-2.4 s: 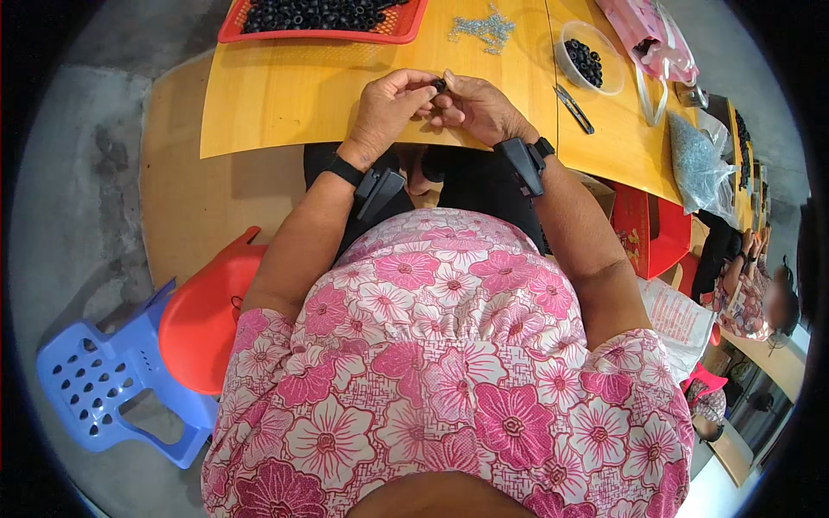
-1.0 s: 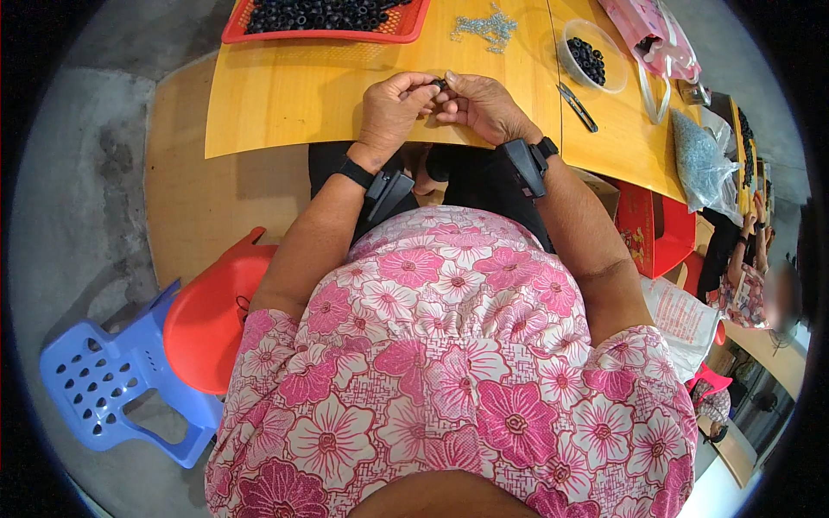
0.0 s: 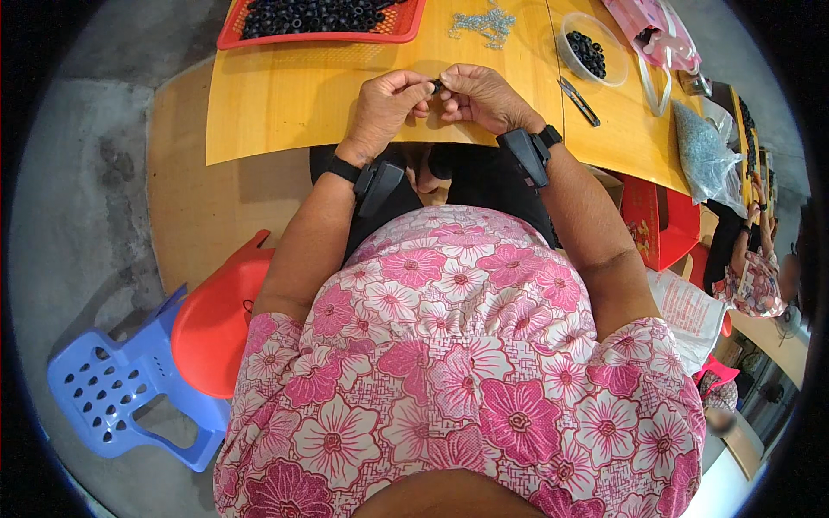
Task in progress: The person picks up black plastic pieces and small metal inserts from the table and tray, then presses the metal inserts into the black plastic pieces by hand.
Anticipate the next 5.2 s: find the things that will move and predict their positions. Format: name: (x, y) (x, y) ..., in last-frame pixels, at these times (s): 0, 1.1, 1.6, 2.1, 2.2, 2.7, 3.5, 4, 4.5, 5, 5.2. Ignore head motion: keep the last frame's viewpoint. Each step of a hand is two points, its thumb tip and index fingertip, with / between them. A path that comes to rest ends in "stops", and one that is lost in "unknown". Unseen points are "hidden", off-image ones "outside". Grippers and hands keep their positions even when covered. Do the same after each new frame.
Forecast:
left hand: (429, 88)/(431, 89) (434, 88)/(432, 81) (432, 88)/(433, 83) (430, 85)/(432, 79) (430, 86)/(431, 80) (432, 87)/(431, 82) (436, 92)/(432, 83) (434, 94)/(430, 87) (435, 92)/(431, 82) (446, 87)/(436, 75) (444, 89)/(439, 86)

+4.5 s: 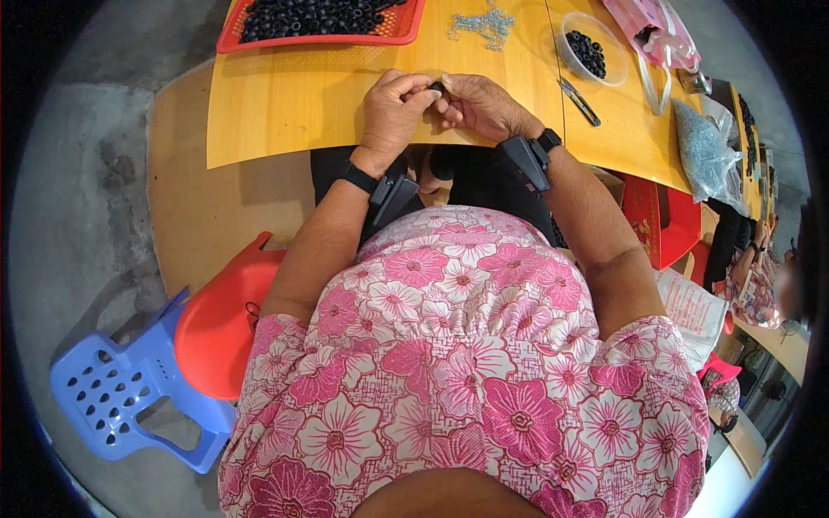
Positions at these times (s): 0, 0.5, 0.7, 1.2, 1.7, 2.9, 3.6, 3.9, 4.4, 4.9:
right hand: (448, 76)/(433, 98) (441, 84)/(431, 98) (441, 88)/(430, 98) (440, 87)/(431, 100) (455, 68)/(439, 91) (448, 77)/(442, 87) (444, 86)/(440, 89) (446, 87)/(441, 86) stops

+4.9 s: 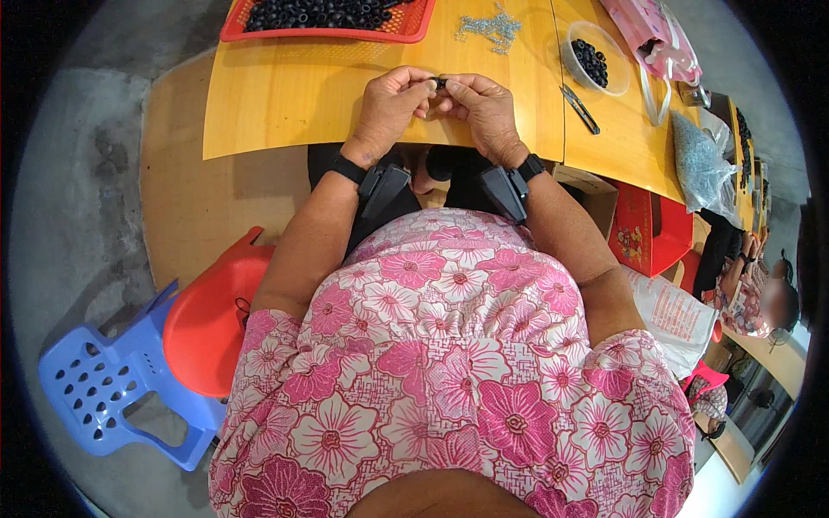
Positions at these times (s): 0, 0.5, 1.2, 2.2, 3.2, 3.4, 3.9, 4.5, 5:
right hand: (452, 83)/(443, 82) (454, 81)/(447, 84) (453, 77)/(443, 97) (453, 70)/(437, 91) (447, 79)/(435, 102) (450, 80)/(437, 102) (453, 76)/(439, 98) (453, 78)/(433, 96) (446, 81)/(429, 95)

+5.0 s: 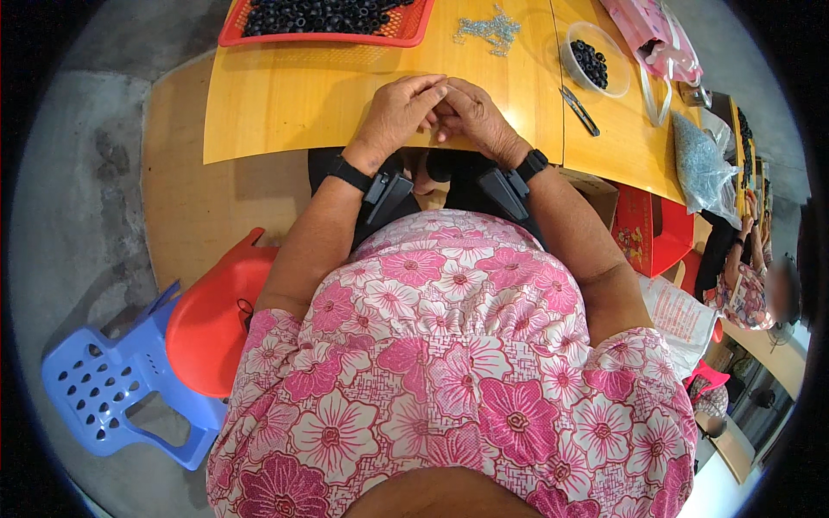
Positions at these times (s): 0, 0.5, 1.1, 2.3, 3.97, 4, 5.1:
black plastic ring piece: hidden hidden hidden hidden (428, 33) (432, 41) (425, 82)
left hand: (440, 91)/(441, 82) (437, 89)/(444, 83) (440, 88)/(446, 83) (431, 93)/(441, 83) (427, 91)/(438, 85) stops
right hand: (444, 84)/(427, 98) (443, 84)/(426, 97) (439, 86)/(427, 97) (608, 59)/(615, 63) (436, 40)/(427, 29) (439, 48)/(431, 36) (431, 90)/(426, 77)

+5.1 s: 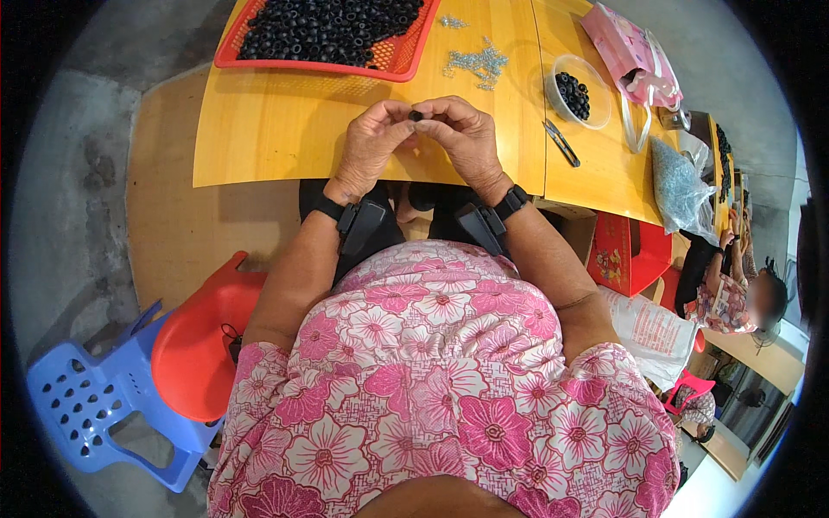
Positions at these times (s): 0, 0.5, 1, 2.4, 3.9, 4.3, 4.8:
right hand: (421, 124)/(416, 111) (426, 119)/(426, 112) (445, 77)/(455, 72) (431, 115)/(437, 112) (420, 125)/(412, 112) (417, 118)/(410, 116) (402, 25)/(396, 23)

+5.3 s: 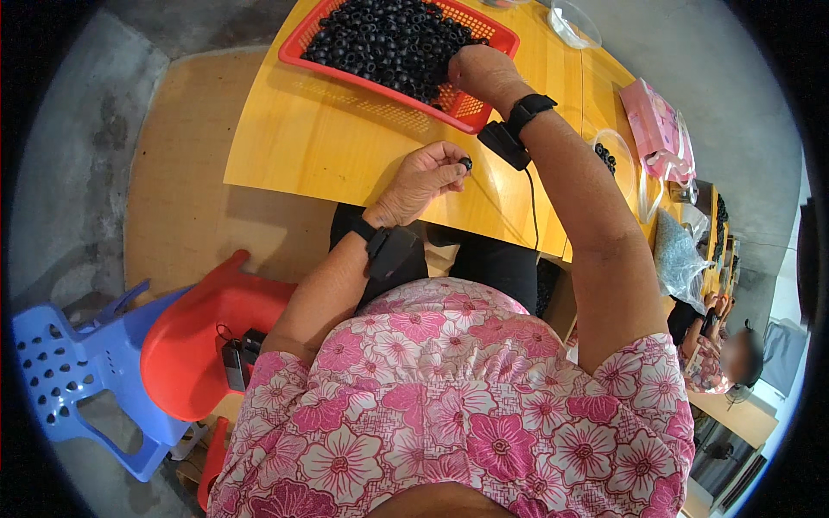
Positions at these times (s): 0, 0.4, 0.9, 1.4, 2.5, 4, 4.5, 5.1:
small black plastic cap: hidden hidden hidden hidden (487, 145) (470, 157) stops
left hand: (460, 169)/(464, 163) (463, 167)/(465, 160) (460, 164)/(464, 156) (462, 165)/(465, 157) (454, 153)/(458, 147) (455, 157)/(458, 146) (455, 155)/(458, 144) (460, 160)/(461, 149)
right hand: (462, 73)/(458, 72) (461, 72)/(456, 71) (462, 70)/(459, 65) (453, 79)/(455, 69) (489, 153)/(487, 153) (468, 167)/(471, 157) (473, 166)/(469, 154) (468, 171)/(469, 159)

